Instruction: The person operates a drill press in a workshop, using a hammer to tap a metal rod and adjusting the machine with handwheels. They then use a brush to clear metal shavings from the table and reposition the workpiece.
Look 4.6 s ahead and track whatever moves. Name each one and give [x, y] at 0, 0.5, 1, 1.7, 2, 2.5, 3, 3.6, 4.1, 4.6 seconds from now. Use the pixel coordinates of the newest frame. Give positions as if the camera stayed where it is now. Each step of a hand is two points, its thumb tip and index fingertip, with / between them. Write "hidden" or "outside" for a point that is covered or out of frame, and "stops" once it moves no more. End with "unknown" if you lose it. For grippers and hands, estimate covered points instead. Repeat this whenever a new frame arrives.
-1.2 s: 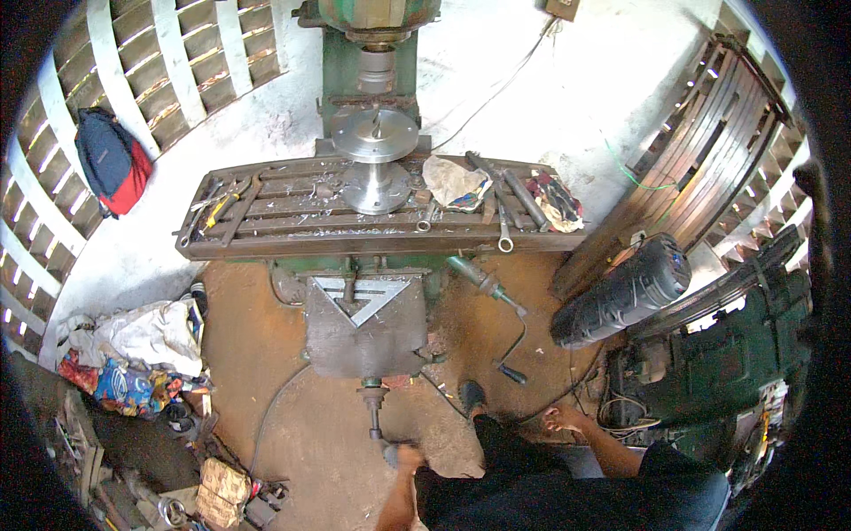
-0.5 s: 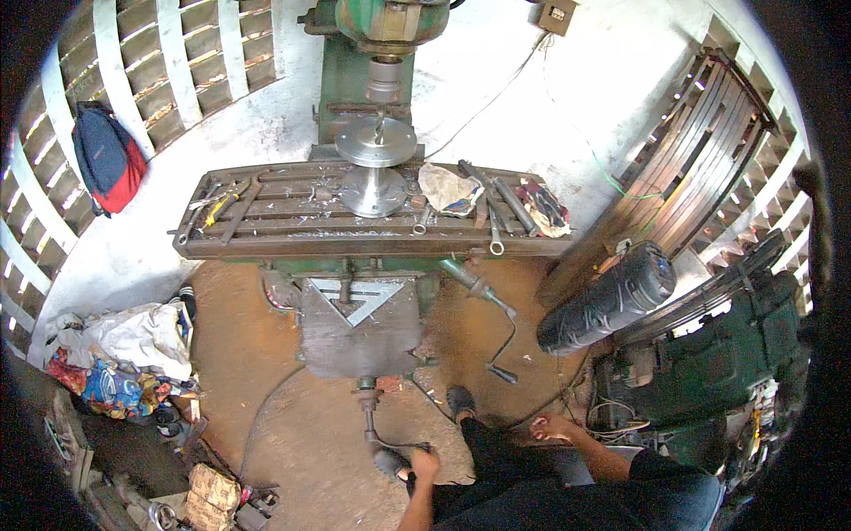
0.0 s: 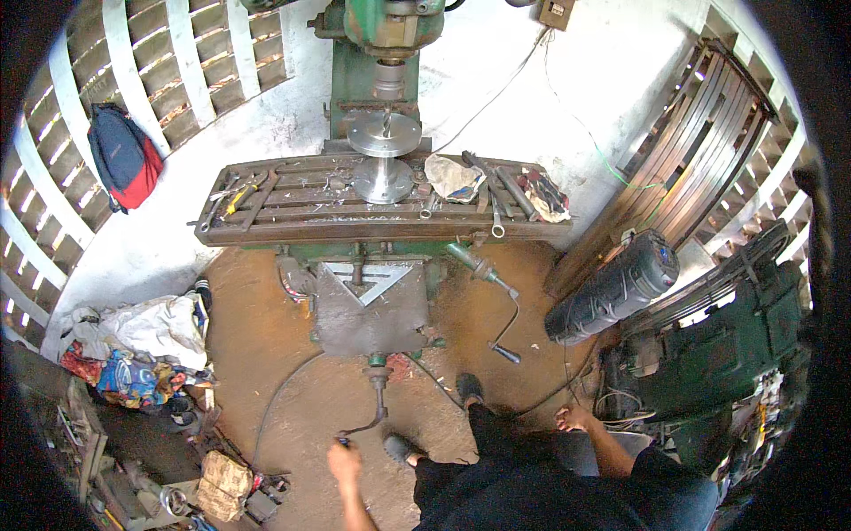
metal crank handle: [363, 427] [403, 425] stops
beige and blue rag: [453, 178] [453, 178] [453, 178] [495, 175] [501, 170] stops
large combination wrench: [495, 211] [495, 211] [495, 211] [495, 211] [495, 211] [495, 211] [495, 211] [501, 203] [539, 224] [481, 198]
left hand: [354, 445]/[344, 446] [423, 425]/[414, 423] [326, 485]/[329, 485] [365, 488]/[367, 485] [333, 439]/[332, 439] [444, 504]/[444, 504] [422, 490]/[414, 491] [390, 466]/[387, 463] [401, 463]/[400, 460] [391, 455]/[390, 454]
right hand: [558, 420]/[553, 419] [555, 425]/[551, 423] [459, 216]/[460, 207] [493, 161]/[487, 157] [412, 188]/[407, 180] [413, 189]/[410, 183] [469, 188]/[471, 185] [494, 233]/[499, 221] [574, 244]/[555, 233] [505, 218]/[496, 208]

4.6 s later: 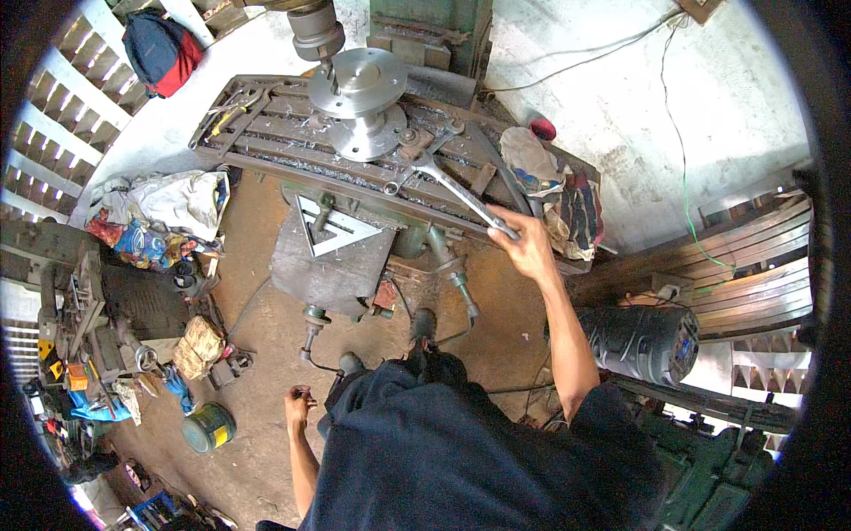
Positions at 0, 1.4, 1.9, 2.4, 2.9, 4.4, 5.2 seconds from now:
large combination wrench: [464, 196] [417, 170] [359, 197] [404, 237] [399, 205] [454, 193] [493, 205]
smaller combination wrench: [425, 154] [425, 154] [425, 154] [425, 154] [425, 154] [425, 154] [442, 167]
left hand: [306, 390]/[307, 388] [311, 417]/[313, 413] [287, 433]/[287, 432] [281, 417]/[284, 416] [290, 426]/[293, 424] [297, 374]/[296, 376] [420, 212]/[415, 198]
right hand: [490, 232]/[491, 212] [468, 208]/[463, 224] [404, 212]/[395, 224] [429, 240]/[419, 247] [411, 219]/[405, 227] [423, 236]/[420, 237] [458, 258]/[452, 255]

